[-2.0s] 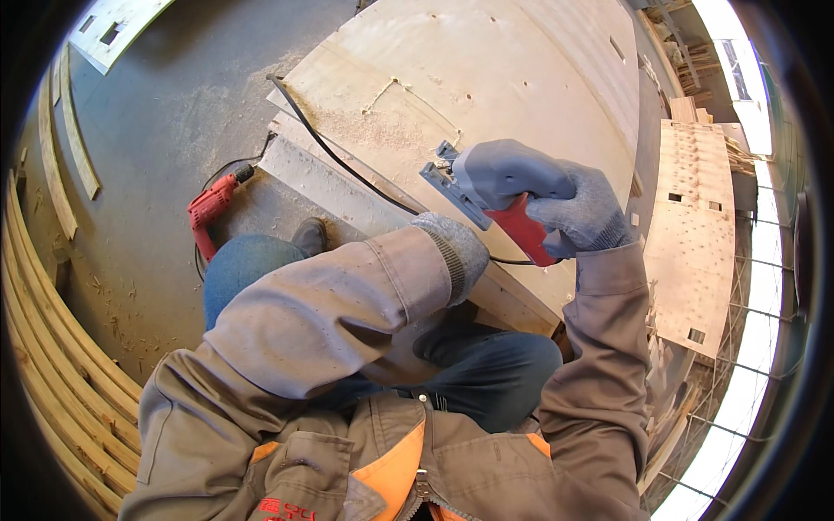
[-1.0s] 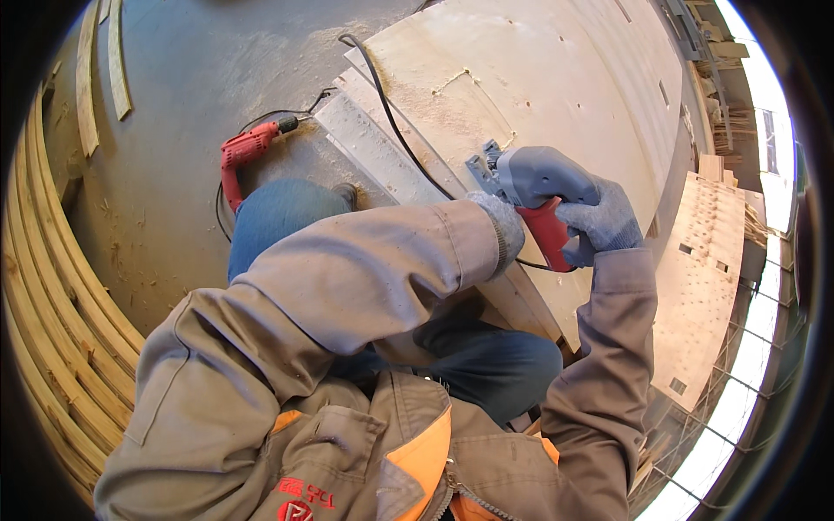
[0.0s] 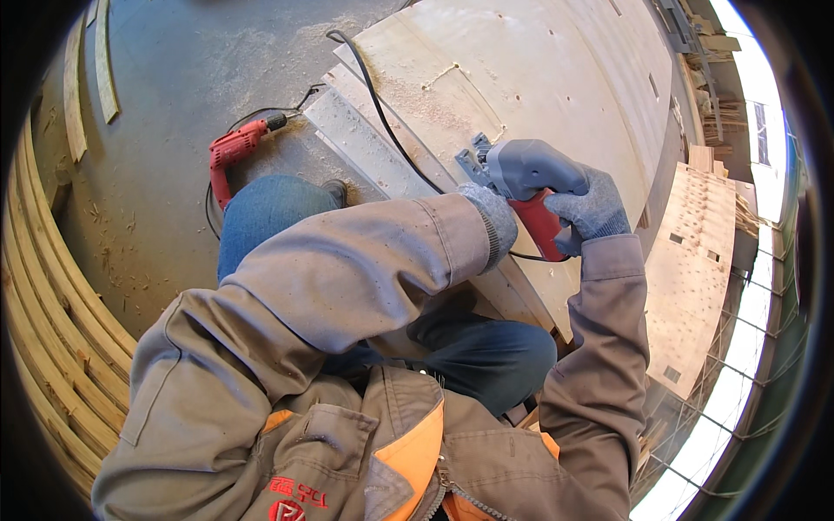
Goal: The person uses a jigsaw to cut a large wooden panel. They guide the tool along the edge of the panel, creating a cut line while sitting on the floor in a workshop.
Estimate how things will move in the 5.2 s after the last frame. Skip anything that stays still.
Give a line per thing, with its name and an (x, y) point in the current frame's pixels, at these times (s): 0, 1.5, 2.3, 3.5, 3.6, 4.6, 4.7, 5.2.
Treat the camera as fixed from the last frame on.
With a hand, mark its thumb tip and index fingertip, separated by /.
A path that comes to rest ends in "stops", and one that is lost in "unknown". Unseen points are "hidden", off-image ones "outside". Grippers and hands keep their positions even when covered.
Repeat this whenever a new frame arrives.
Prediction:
red and grey jigsaw: (525, 186) (524, 185) (522, 180) (517, 169) stops
left hand: (522, 264)/(535, 242) (478, 267)/(489, 250) (481, 268)/(490, 255) (495, 259)/(506, 243) (498, 259)/(509, 243) (503, 260)/(514, 241) (490, 267)/(501, 249) (494, 264)/(502, 245)
right hand: (554, 203)/(550, 183) (554, 203)/(553, 190) (551, 196)/(551, 183) (546, 186)/(546, 171) (546, 185)/(547, 170) (549, 185)/(545, 166) (550, 186)/(544, 164) (553, 193)/(546, 175)

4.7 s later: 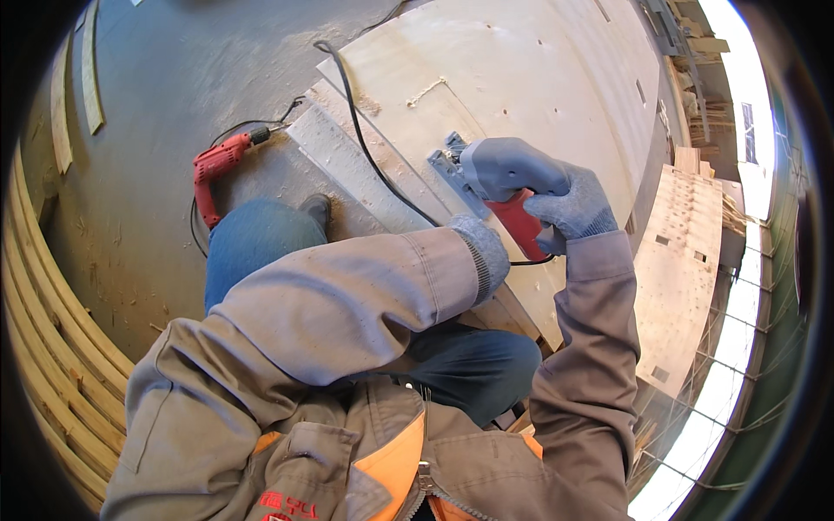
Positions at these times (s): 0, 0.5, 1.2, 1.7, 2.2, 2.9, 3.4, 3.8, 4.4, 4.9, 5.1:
red and grey jigsaw: (500, 185) (505, 189) (507, 188) (510, 194) (513, 203) (508, 193) (507, 191) (504, 188) (501, 182) stops
right hand: (536, 207)/(530, 184) (539, 214)/(532, 195) (541, 213)/(543, 202) (544, 221)/(543, 210) (546, 231)/(548, 219) (540, 221)/(545, 206) (540, 217)/(544, 203) (537, 213)/(541, 200) (536, 208)/(539, 196) stops

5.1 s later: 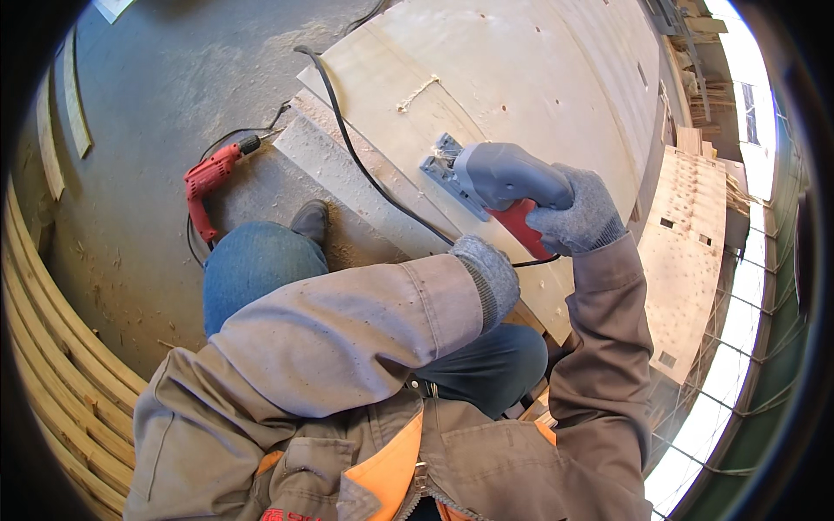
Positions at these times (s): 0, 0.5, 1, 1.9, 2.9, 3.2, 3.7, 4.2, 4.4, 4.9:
red and grey jigsaw: (499, 186) (496, 184) (493, 181) (490, 174) (481, 163) (478, 158) (473, 150) (466, 142) (463, 137) (454, 127)
large plywood panel: (507, 107) (505, 104) (503, 103) (503, 102) (501, 100) (500, 96) (499, 90) (498, 83) (495, 78) (492, 67)
right hand: (535, 213)/(539, 199) (533, 211)/(534, 193) (531, 207)/(530, 189) (526, 197)/(524, 180) (518, 188)/(511, 159) (515, 184)/(508, 153) (510, 172)/(502, 143) (501, 163)/(496, 134) (499, 159)/(493, 129) (493, 147)/(485, 119)

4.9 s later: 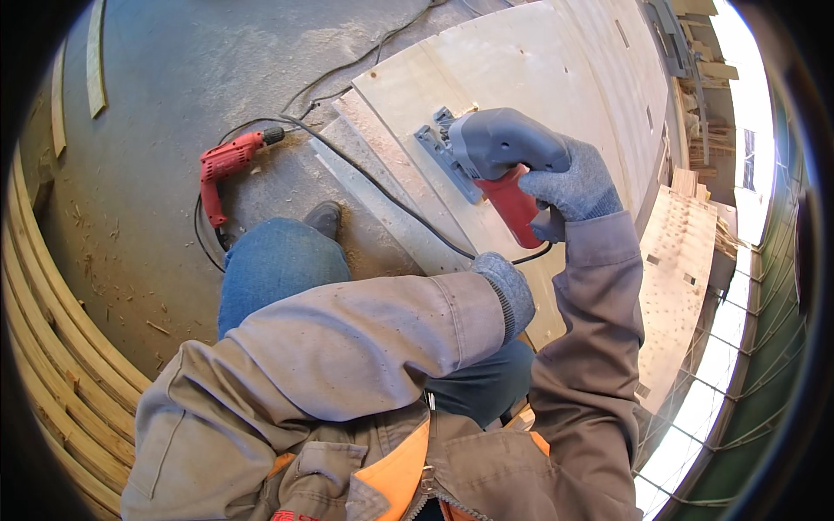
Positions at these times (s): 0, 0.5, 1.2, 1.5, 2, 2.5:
red and grey jigsaw: (496, 159) (501, 161) (523, 197) (536, 214) (560, 241) (563, 250)
large plywood panel: (534, 108) (541, 108) (544, 133) (545, 139) (541, 152) (527, 150)
left hand: (501, 322)/(503, 313) (495, 318)/(501, 303) (489, 314)/(494, 297) (486, 314)/(491, 295) (483, 312)/(482, 296) (483, 319)/(481, 302)
right hand: (529, 184)/(523, 156) (532, 184)/(528, 160) (550, 229)/(549, 207) (551, 259)/(557, 236) (575, 283)/(578, 262) (589, 292)/(586, 265)

